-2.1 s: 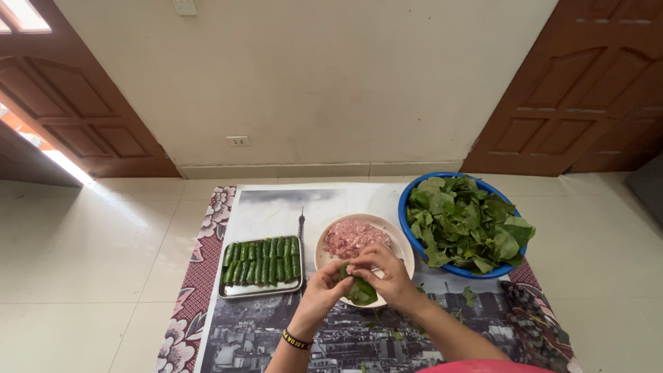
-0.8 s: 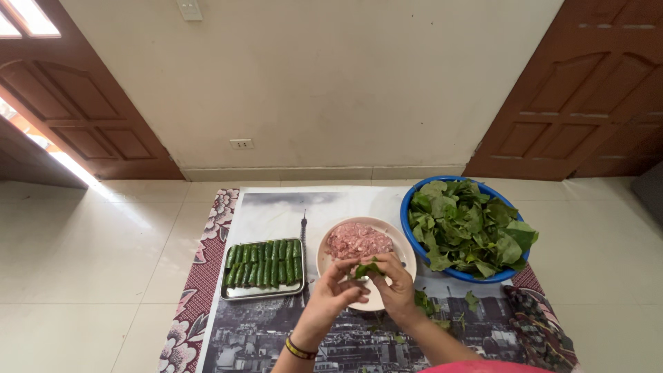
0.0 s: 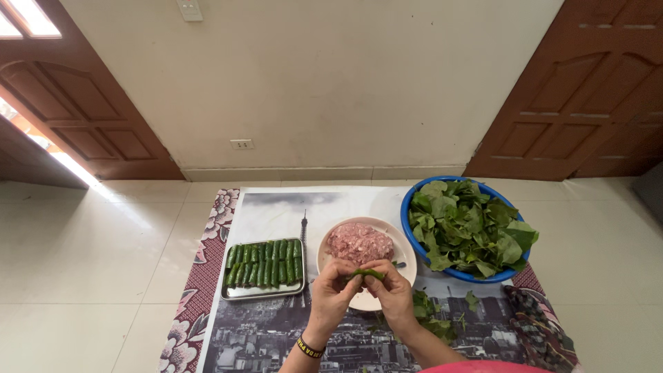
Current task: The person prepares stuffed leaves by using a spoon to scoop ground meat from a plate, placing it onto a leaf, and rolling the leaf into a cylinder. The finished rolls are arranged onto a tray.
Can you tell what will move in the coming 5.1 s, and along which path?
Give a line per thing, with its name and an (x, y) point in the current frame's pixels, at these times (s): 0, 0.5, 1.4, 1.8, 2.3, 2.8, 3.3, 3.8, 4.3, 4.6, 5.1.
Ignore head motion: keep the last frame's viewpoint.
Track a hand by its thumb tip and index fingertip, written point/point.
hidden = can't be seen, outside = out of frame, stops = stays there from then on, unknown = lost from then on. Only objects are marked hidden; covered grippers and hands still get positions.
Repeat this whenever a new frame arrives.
stuffed green leaf roll: (366, 275) (362, 278) (311, 272) (224, 270) (227, 272) stops
left hand: (361, 277)/(358, 274) (364, 287)/(357, 275) (311, 273)/(313, 272) (227, 268)/(222, 269) (222, 268)/(223, 269) (222, 274)/(227, 269) (226, 282)/(232, 263) (226, 285)/(230, 263) (250, 285)/(231, 258) (269, 292)/(253, 251) (285, 277)/(266, 246)
right hand: (367, 277)/(363, 277) (371, 276)/(366, 275) (326, 299)/(317, 288) (334, 305)/(327, 290) (339, 307)/(333, 291) (339, 310)/(333, 295) (342, 312)/(336, 297) (346, 312)/(339, 298) (348, 315)/(342, 301) (355, 313)/(349, 301) (472, 247)/(466, 242)

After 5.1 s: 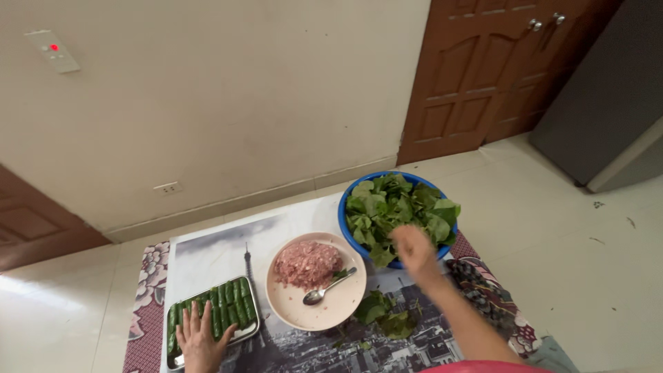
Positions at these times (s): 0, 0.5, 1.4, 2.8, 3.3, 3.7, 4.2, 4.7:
green wrapping leaf: (437, 227) (438, 207) (346, 300) (322, 347) (331, 360) (331, 346) (321, 316) (332, 332)
left hand: (236, 323)/(206, 298) (275, 307)/(266, 289) (329, 301)/(339, 300) (318, 329)/(317, 324) (331, 336)/(332, 333) (323, 324)/(324, 323) (302, 312)/(304, 303) (318, 329)/(326, 321)
right hand: (401, 239)/(396, 236) (443, 193)/(442, 193) (369, 283)/(365, 286) (323, 334)/(325, 326) (336, 343)/(341, 337) (350, 325)/(347, 325) (381, 302)/(385, 284) (343, 315)/(335, 305)

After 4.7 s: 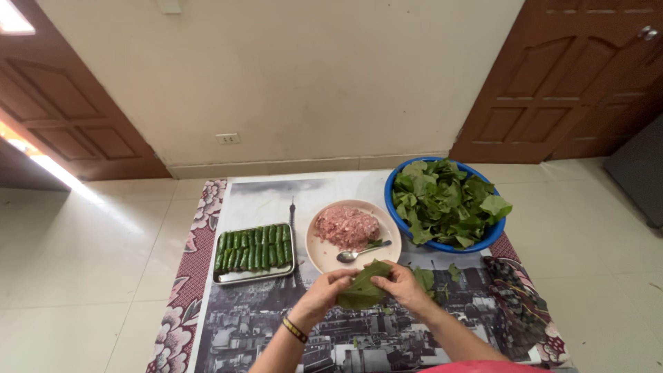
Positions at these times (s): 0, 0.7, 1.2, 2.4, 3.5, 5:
green wrapping leaf: (365, 286) (354, 288) (355, 281) (321, 276) (326, 269) (345, 258)
metal spoon: (360, 252) (360, 252) (360, 252) (354, 274) (373, 235) (359, 259)
left hand: (352, 281)/(359, 277) (348, 275)/(358, 280) (347, 273)/(357, 277) (308, 266)/(315, 261) (312, 259)/(319, 257) (339, 256)/(341, 250)
right hand: (376, 276)/(370, 267) (384, 281)/(365, 282) (363, 262)/(364, 264) (370, 266)/(368, 260) (387, 247)/(384, 240) (351, 258)/(347, 258)

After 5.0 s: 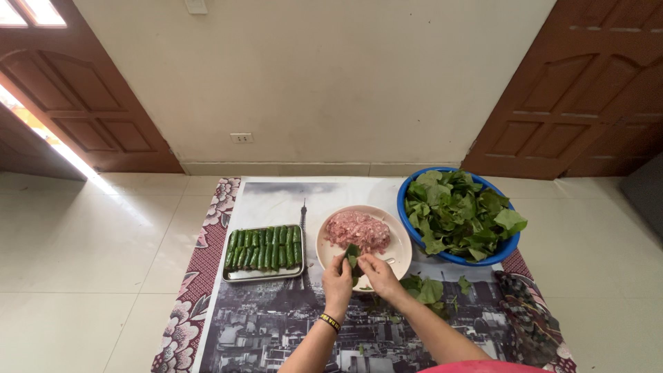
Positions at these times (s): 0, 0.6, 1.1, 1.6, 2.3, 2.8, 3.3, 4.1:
green wrapping leaf: (352, 263) (355, 273) (357, 279) (357, 298) (334, 285) stops
metal spoon: (385, 261) (385, 261) (385, 261) (385, 261) (359, 262) (378, 242) (379, 258) (399, 247)
left hand: (347, 260)/(349, 254) (344, 262)/(352, 259) (353, 269)/(358, 267) (356, 286)/(359, 282) (330, 273)/(333, 270) (333, 270)/(335, 266) stops
right hand: (358, 263)/(355, 263) (362, 264)/(359, 266) (362, 259)/(362, 248) (362, 274)/(363, 275) (380, 267)/(374, 259) (401, 256)/(384, 242) (399, 265)/(386, 257) (375, 258)/(375, 246)

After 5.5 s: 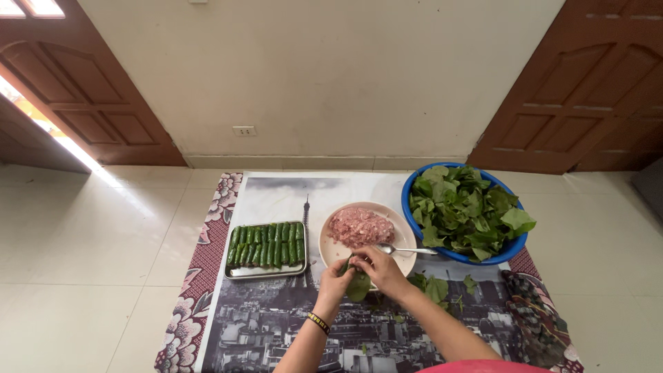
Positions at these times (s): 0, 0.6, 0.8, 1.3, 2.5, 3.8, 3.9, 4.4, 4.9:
green wrapping leaf: (357, 284) (362, 290) (362, 286) (362, 304) (358, 286) (370, 263) (369, 265) (369, 270) (370, 273)
left hand: (353, 269)/(355, 261) (359, 271)/(363, 263) (355, 273)/(358, 261) (357, 284)/(362, 277) (351, 276)/(351, 263) (360, 274)/(359, 268) (360, 274)/(359, 269) (361, 276)/(360, 272) (361, 284)/(359, 274)
right hand: (357, 262)/(354, 254) (365, 278)/(359, 262) (368, 276)/(367, 265) (365, 288)/(360, 278) (362, 268)/(361, 269) (372, 269)/(367, 262) (372, 271)/(367, 264) (372, 277)/(369, 268) (373, 279)/(368, 276)

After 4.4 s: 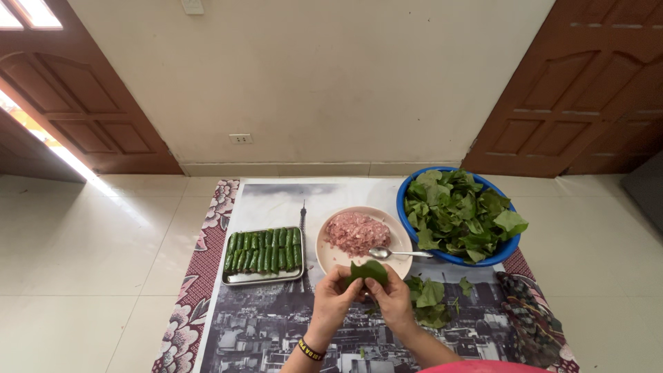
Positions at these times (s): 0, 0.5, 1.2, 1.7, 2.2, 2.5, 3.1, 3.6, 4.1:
green wrapping leaf: (368, 274) (368, 276) (339, 297) (294, 279) (282, 269) (283, 269) (284, 263) (284, 263) (292, 262)
left hand: (360, 280)/(359, 275) (360, 287)/(358, 277) (340, 298)/(342, 295) (279, 280)/(278, 276) (284, 276)/(279, 268) (283, 275)/(280, 266) (283, 272)/(280, 257) (286, 271)/(283, 255) (294, 271)/(284, 256)
right hand: (371, 280)/(367, 272) (371, 282)/(366, 279) (353, 311)/(350, 304) (308, 282)/(309, 278) (296, 273)/(294, 269) (295, 271)/(293, 267) (298, 268)/(290, 256) (295, 263)/(290, 255) (337, 256)/(338, 246)

